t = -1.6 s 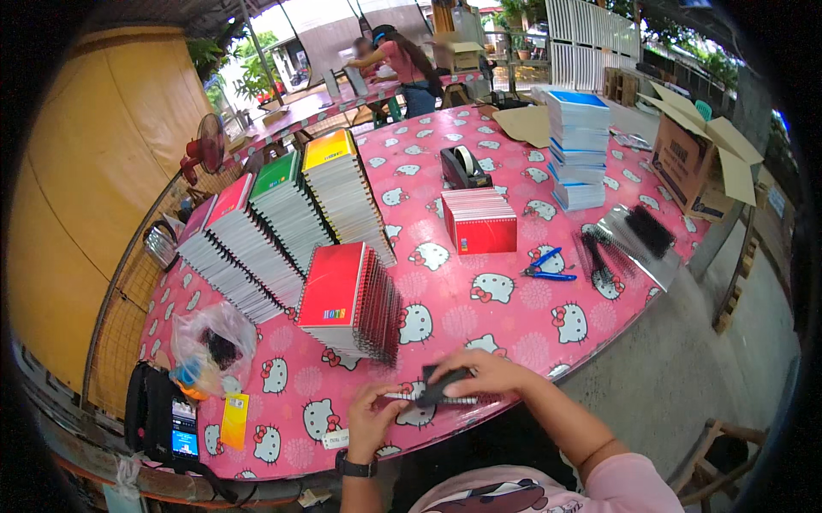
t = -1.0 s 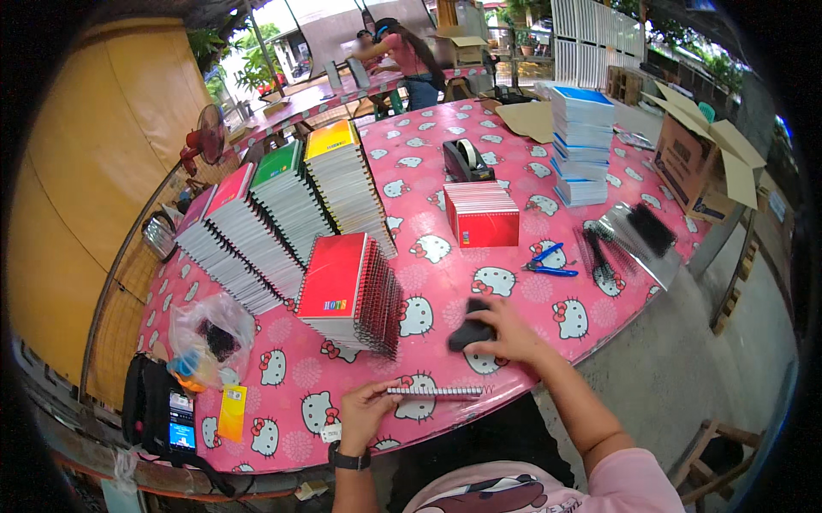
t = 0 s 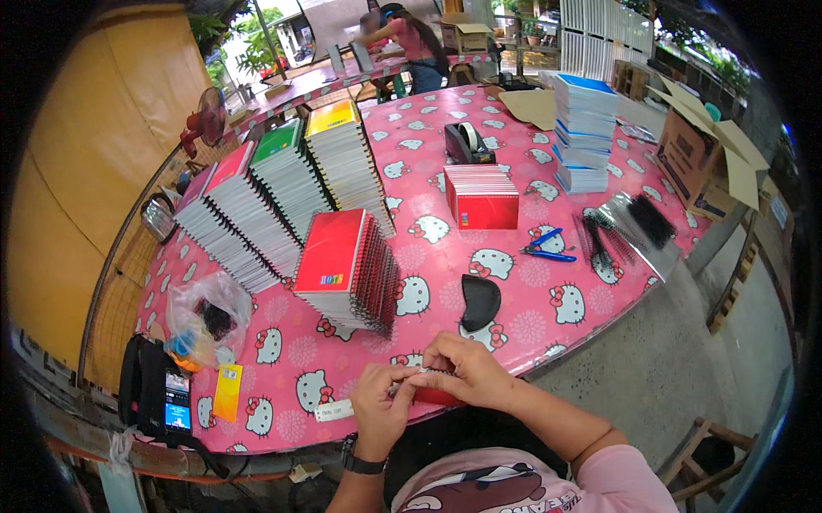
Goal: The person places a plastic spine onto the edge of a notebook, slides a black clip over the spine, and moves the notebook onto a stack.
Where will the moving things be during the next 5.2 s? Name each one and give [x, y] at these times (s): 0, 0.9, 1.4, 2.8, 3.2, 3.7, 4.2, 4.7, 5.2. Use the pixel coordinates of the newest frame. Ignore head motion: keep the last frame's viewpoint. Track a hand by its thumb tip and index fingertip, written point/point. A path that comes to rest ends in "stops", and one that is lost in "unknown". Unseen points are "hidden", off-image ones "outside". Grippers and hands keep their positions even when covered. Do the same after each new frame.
red notebook: [434, 391] [329, 269] [334, 248] stops
red notebook: [488, 213] [488, 213] [488, 213] [455, 304] [437, 355] [440, 353] [444, 358] [426, 352] [427, 349]
black spiral coil: hidden hidden hidden hidden hidden hidden hidden [542, 247] [481, 328]
left hand: [416, 379]/[412, 370] [309, 307]/[267, 274] [290, 261]/[307, 247] [405, 362]/[379, 336] [420, 363]/[415, 352] [447, 356]/[449, 338] [443, 358]/[448, 348] [437, 351]/[435, 341] [440, 349]/[438, 338]
right hand: [420, 379]/[426, 364] [356, 200]/[354, 197] [360, 198]/[351, 208] [483, 305]/[485, 293] [447, 354]/[451, 350] [454, 337]/[449, 329] [575, 234]/[583, 229] [541, 251]/[538, 227] [471, 341]/[464, 330]

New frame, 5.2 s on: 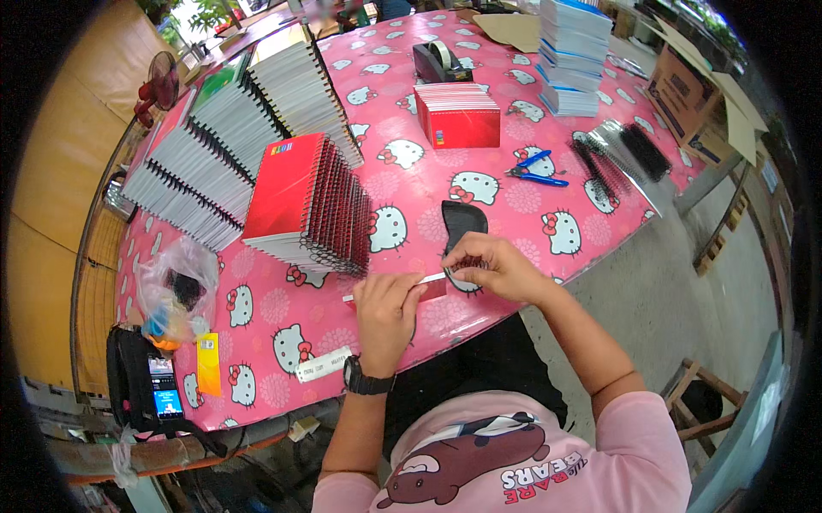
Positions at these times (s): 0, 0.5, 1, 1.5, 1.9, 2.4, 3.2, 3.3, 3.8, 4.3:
black rubber pad: [464, 222] [464, 222] [464, 222] [464, 232] [460, 237] [460, 262] [456, 283] [452, 298] [449, 301] [465, 299]
red notebook: [408, 290] [406, 290] [403, 304] [398, 301] [397, 306] [419, 313] [414, 316] [414, 313] [416, 315] [432, 324]
black spiral coil: [467, 263] [459, 277] [469, 287] [471, 289] [473, 298] [482, 311] [468, 315] [456, 312] [427, 310] [437, 316]
left hand: [422, 289]/[419, 278] [425, 293]/[420, 284] [444, 298]/[439, 283] [452, 299]/[442, 287] [449, 301]/[443, 289] [453, 320]/[440, 303] [444, 319]/[420, 278] [444, 323]/[421, 279] [425, 316]/[351, 282] [420, 319]/[401, 309]
right hand: [457, 278]/[448, 265] [458, 280]/[441, 263] [455, 290]/[431, 259] [469, 263]/[459, 214] [462, 272]/[455, 220] [463, 292]/[458, 245] [462, 288]/[448, 278] [463, 304]/[445, 293] [480, 297]/[437, 298] [481, 297]/[453, 291]

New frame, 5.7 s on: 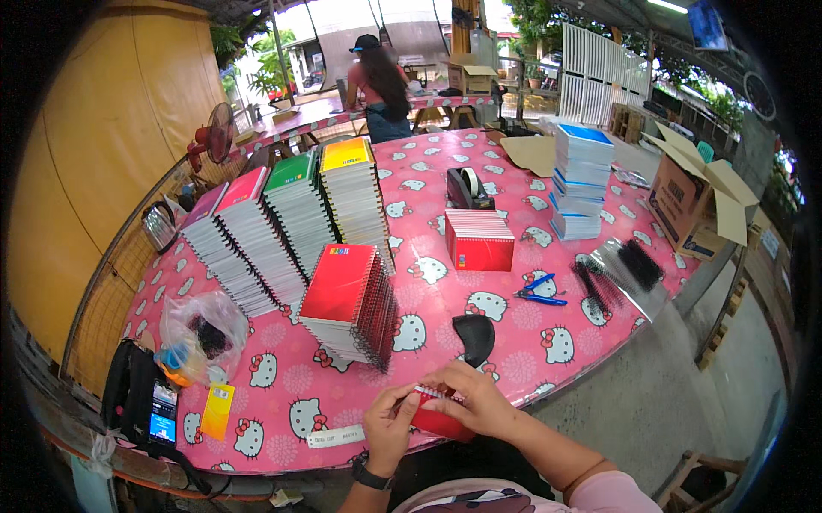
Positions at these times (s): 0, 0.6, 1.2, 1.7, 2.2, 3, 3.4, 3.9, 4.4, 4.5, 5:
black rubber pad: [475, 337] [475, 337] [475, 337] [475, 337] [474, 339] [472, 341] [496, 328] stops
red notebook: [439, 418] [426, 419] [426, 430] [399, 409] [341, 280] stops
red notebook: [484, 254] [484, 254] [484, 254] [484, 254] [484, 254] [484, 254] [482, 252] [430, 391] [439, 387] [428, 392] [427, 392]
black spiral coil: [434, 394] [420, 400] [407, 393] [393, 386] [366, 281] stops
left hand: [415, 396]/[414, 387] [409, 404]/[407, 394] [411, 407]/[403, 402] [376, 391]/[356, 351] [319, 301]/[299, 288] [241, 359]/[244, 338] [378, 425]/[364, 409] [425, 402]/[413, 381] [426, 397]/[421, 374] [430, 398]/[433, 379] [436, 398]/[437, 387]
right hand: [433, 400]/[427, 383] [424, 404]/[419, 387] [410, 408]/[414, 396] [388, 398]/[377, 374] [370, 235]/[367, 231] [464, 343]/[455, 318] [493, 241]/[492, 232] [458, 383]/[456, 372] [444, 373]/[439, 364] [453, 367]/[448, 363] [587, 287]/[593, 278]

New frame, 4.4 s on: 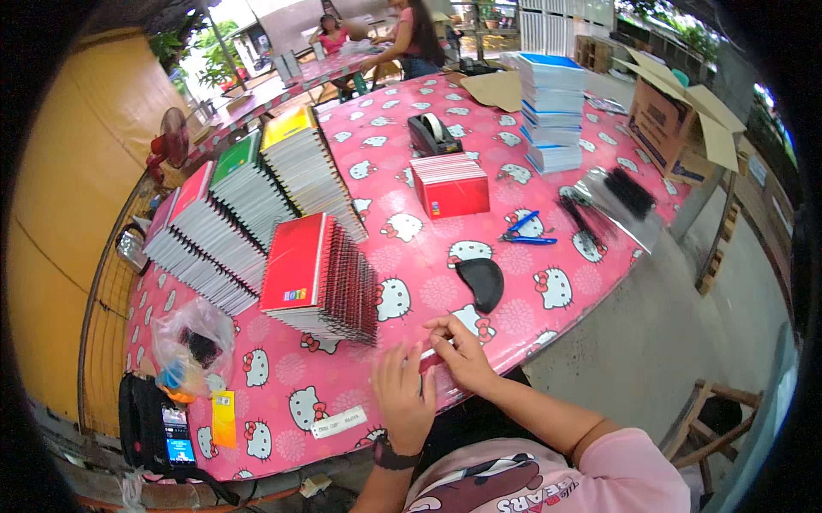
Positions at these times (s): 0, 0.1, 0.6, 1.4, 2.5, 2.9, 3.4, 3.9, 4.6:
black rubber pad: [482, 282] [482, 282] [482, 282] [482, 282] [482, 282] [482, 282] [478, 287] [461, 290] [468, 327]
red notebook: [425, 358] [416, 366] [411, 366] [415, 333] [432, 349] [406, 386] [415, 386] [417, 386] [415, 395]
black spiral coil: hidden hidden hidden [500, 289] [487, 328] [482, 357] [491, 360] [491, 365] [457, 384]
left hand: [417, 368]/[405, 346] [421, 367]/[420, 348] [427, 367]/[426, 355] [421, 322]/[418, 314] [422, 356]/[420, 348] [449, 375]/[441, 362] [452, 378]/[442, 369] [451, 386]/[439, 372] [439, 393]/[422, 384]
right hand: [432, 338]/[425, 329] [441, 330]/[435, 325] [573, 219]/[578, 209] [491, 298]/[477, 279] [482, 341]/[475, 322] [470, 366]/[473, 353] [480, 327]/[466, 282] [474, 324]/[461, 280] [487, 326]/[464, 317]

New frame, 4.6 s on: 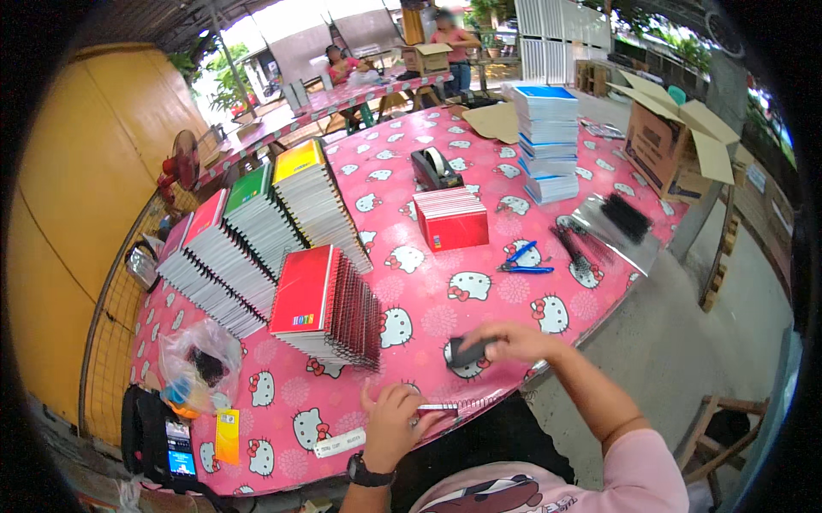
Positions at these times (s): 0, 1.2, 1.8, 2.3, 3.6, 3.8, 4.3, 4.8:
black rubber pad: [469, 350] [427, 385] [414, 398] [454, 327] [429, 341] stops
red notebook: [419, 410] [415, 402] [423, 407] [426, 399] [423, 410] [422, 413] [410, 409] [310, 281]
black spiral coil: [460, 405] [419, 402] [428, 405] [426, 383] [415, 382] [413, 384] [401, 385] [334, 281]
left hand: [442, 414]/[426, 405] [413, 406]/[380, 388] [420, 412]/[396, 400] [394, 391]/[392, 386] [404, 392]/[400, 382] [403, 393]/[398, 385] [399, 391]/[383, 381] [283, 300]/[260, 288]
right hand: [488, 351]/[468, 343] [445, 393]/[432, 382] [441, 399]/[428, 389] [462, 340]/[460, 311] [411, 393]/[409, 377] [407, 395]/[409, 380] [396, 395]/[398, 380] [317, 225]/[324, 221]

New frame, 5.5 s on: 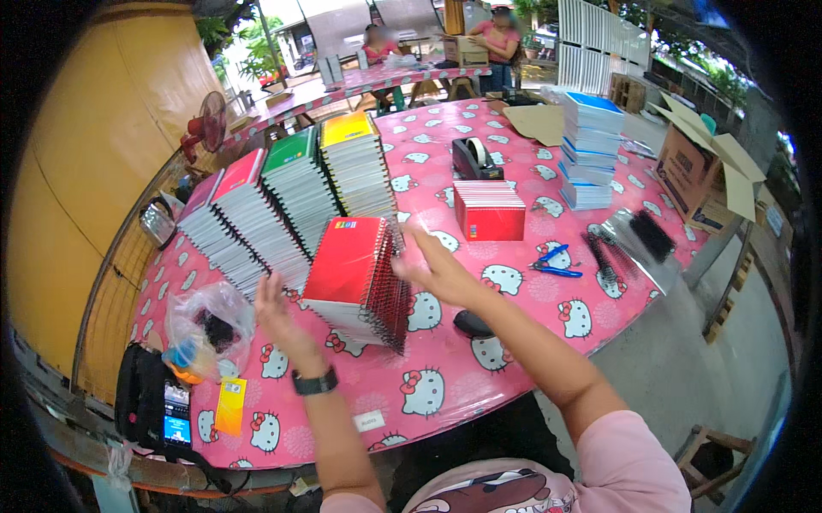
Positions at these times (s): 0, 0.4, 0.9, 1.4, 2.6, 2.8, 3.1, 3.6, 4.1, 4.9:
black rubber pad: [471, 324] [505, 286] [535, 276] stops
red notebook: [495, 224] [495, 224] [494, 216] [484, 234] [479, 349] [511, 347] [529, 341] [518, 336] [504, 323] [501, 327]
black spiral coil: hidden hidden hidden hidden hidden hidden hidden [602, 255] [530, 327] [520, 340]
left hand: [266, 299]/[267, 278] [274, 313]/[282, 305] [257, 326]/[261, 319] [249, 332]/[254, 324] [465, 348]/[453, 327] [467, 342]/[457, 315] [485, 351]/[496, 335] [484, 356]/[491, 343] [481, 345]/[485, 334] [483, 349]/[486, 337]
right hand: [409, 272]/[405, 233] [511, 314]/[509, 283] [508, 211]/[509, 204] [515, 256]/[517, 247] [498, 331]/[502, 326] [498, 339]/[501, 332] [518, 328]/[513, 322] [600, 254]/[605, 249] [526, 338]/[519, 322] [523, 340]/[510, 320]

